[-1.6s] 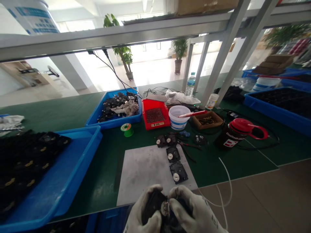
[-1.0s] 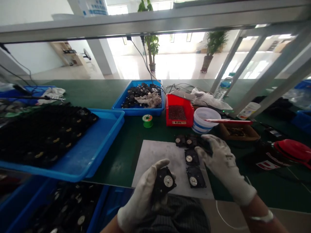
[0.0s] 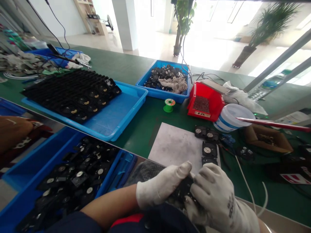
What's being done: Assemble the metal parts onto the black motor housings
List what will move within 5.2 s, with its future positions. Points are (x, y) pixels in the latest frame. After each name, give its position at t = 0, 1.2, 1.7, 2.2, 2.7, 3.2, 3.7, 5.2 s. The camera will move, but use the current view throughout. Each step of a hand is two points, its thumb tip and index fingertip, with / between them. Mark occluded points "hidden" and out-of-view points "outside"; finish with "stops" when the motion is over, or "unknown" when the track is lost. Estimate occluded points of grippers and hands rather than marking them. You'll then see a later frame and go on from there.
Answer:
black motor housing: (185, 190) (182, 193) (182, 190) (180, 195) (180, 198) (178, 192) (178, 198) (181, 195)
left hand: (190, 159)/(191, 186) (195, 194)/(197, 195) (187, 163)/(198, 185) (188, 199)/(195, 189) (182, 209)/(193, 181) (177, 196)/(183, 169) (178, 211)/(186, 176) (181, 163)/(195, 194)
right hand: (185, 190)/(192, 199) (187, 192)/(190, 199) (181, 193)/(191, 199) (182, 195)/(190, 204) (184, 193)/(192, 204) (183, 191)/(193, 201) (178, 202)/(189, 206) (182, 201)/(192, 209)

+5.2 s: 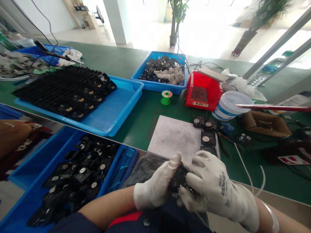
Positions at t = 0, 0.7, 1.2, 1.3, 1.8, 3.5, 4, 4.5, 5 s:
black motor housing: (180, 181) (175, 169) (162, 146) (161, 144) (157, 138) (153, 122) (150, 124) (155, 138) (162, 157)
black plate with round metal motor: hidden (193, 153) (174, 127) (172, 125) (170, 120) (169, 116) stops
black plate with round metal motor: hidden hidden hidden hidden hidden hidden (175, 133) (173, 136) (167, 156)
left hand: (178, 151)/(194, 180) (178, 155)/(187, 159) (161, 139)/(165, 135) (158, 139)/(163, 133) (152, 135)/(159, 126) (153, 128)/(150, 114) (151, 135)/(151, 114) (156, 150)/(155, 126) (158, 169)/(171, 141)
right hand: (180, 186)/(191, 194) (203, 151)/(191, 152) (173, 122)/(176, 122) (171, 122)/(174, 120) (168, 120)/(172, 121) (158, 75)/(159, 73) (177, 136)/(174, 135) (174, 140)/(174, 137) (181, 160)/(169, 156)

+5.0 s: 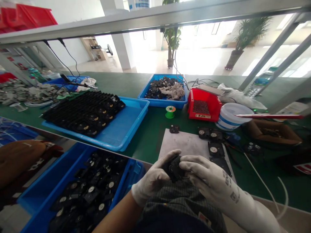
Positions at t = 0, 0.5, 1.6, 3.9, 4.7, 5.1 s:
black motor housing: (173, 168) (181, 178) (182, 179) (189, 209) (189, 229) (188, 228)
blue rectangular battery: (233, 138) (233, 138) (233, 138) hidden outside outside
black plate with round metal motor: (178, 168) (185, 178) (192, 179) (195, 206) outside outside
left hand: (170, 181)/(180, 152) (177, 197)/(187, 161) (177, 200)/(189, 163) (196, 212)/(191, 193) outside/(197, 213) outside/(196, 215)
right hand: (192, 170)/(180, 167) (202, 184)/(186, 179) (197, 180)/(190, 169) unknown

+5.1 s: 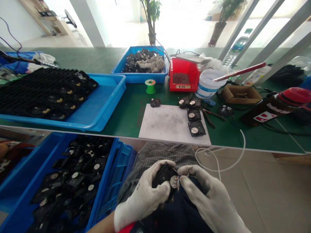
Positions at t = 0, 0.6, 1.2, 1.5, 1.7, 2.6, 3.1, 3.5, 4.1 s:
blue rectangular battery: (189, 183) (189, 182) (189, 182) (189, 182) (189, 182) (200, 180) (194, 183) stops
left hand: (172, 185)/(174, 168) (172, 185)/(174, 168) (171, 185)/(173, 169) (171, 184)/(173, 168) (170, 183)/(173, 168) (169, 181)/(171, 161) (169, 186)/(174, 165) stops
right hand: (182, 176)/(178, 176) (182, 177)/(178, 177) (180, 177)/(176, 177) (179, 176)/(177, 177) (179, 176)/(176, 176) (188, 163)/(184, 176) (184, 170)/(181, 172) stops

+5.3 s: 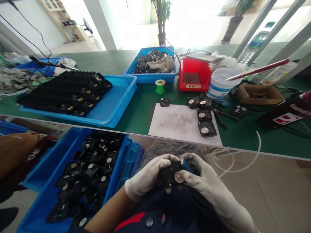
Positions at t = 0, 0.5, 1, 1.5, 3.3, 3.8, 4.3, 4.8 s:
black motor housing: (173, 175) (175, 168) (178, 163) (172, 163) (169, 164) (86, 195) hidden hidden
blue rectangular battery: (190, 168) (194, 168) (194, 160) (191, 165) (183, 164) (200, 162) (219, 160) (241, 157)
black plate with round metal motor: (179, 177) (178, 174) (178, 169) (174, 167) hidden hidden hidden hidden
left hand: (172, 162)/(181, 163) (173, 169)/(178, 158) (176, 162)/(177, 152) (175, 164)/(180, 154) (166, 161)/(170, 155) (96, 182)/(95, 181) (96, 179)/(104, 175) (210, 141)/(201, 117)
right hand: (181, 171)/(181, 162) (180, 166)/(184, 157) (183, 155)/(181, 154) (177, 162)/(178, 157) (176, 163)/(175, 159) unknown

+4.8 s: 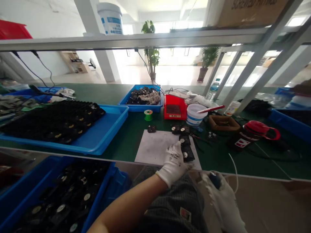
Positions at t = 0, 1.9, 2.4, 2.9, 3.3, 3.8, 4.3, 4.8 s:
black motor housing: (187, 154) (163, 189) (156, 201) (158, 205) (158, 207) (157, 208) (157, 208) (156, 206)
blue rectangular battery: (214, 180) (180, 199) (182, 206) (177, 208) (176, 208) stops
left hand: (191, 165)/(182, 143) (157, 180)/(162, 176) (162, 213)/(165, 189) (160, 218)/(168, 191) (159, 220)/(170, 195) (158, 223)/(171, 195) (157, 222)/(170, 195) (156, 221)/(167, 193)
right hand: (201, 173)/(206, 178) (178, 186)/(172, 191) (183, 191)/(178, 190) (173, 194)/(171, 193) (172, 194)/(170, 194) (171, 197)/(168, 198) (171, 197)/(167, 198) (167, 207)/(168, 190)

